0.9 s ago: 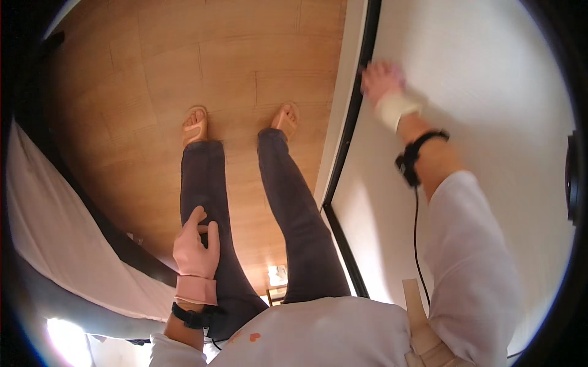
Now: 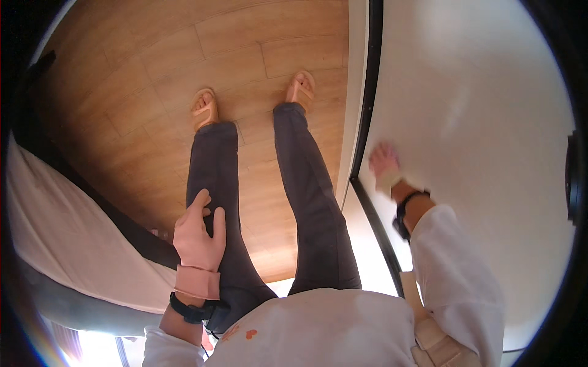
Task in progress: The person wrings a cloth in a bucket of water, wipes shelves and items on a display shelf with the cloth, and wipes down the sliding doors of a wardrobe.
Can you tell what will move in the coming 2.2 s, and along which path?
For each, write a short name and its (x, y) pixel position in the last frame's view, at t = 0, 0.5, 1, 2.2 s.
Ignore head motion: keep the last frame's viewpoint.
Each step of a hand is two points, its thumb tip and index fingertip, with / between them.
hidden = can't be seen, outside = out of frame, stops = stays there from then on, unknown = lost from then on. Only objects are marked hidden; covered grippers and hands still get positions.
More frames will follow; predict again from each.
purple cleaning cloth: (386, 154) (442, 66) (453, 253) (217, 299)
left hand: (220, 207)/(207, 189) (219, 208)/(210, 191) (209, 214)/(201, 195) (373, 245)/(365, 241)
right hand: (379, 161)/(376, 147) (423, 83)/(419, 57) (440, 266)/(446, 246) (219, 302)/(215, 296)

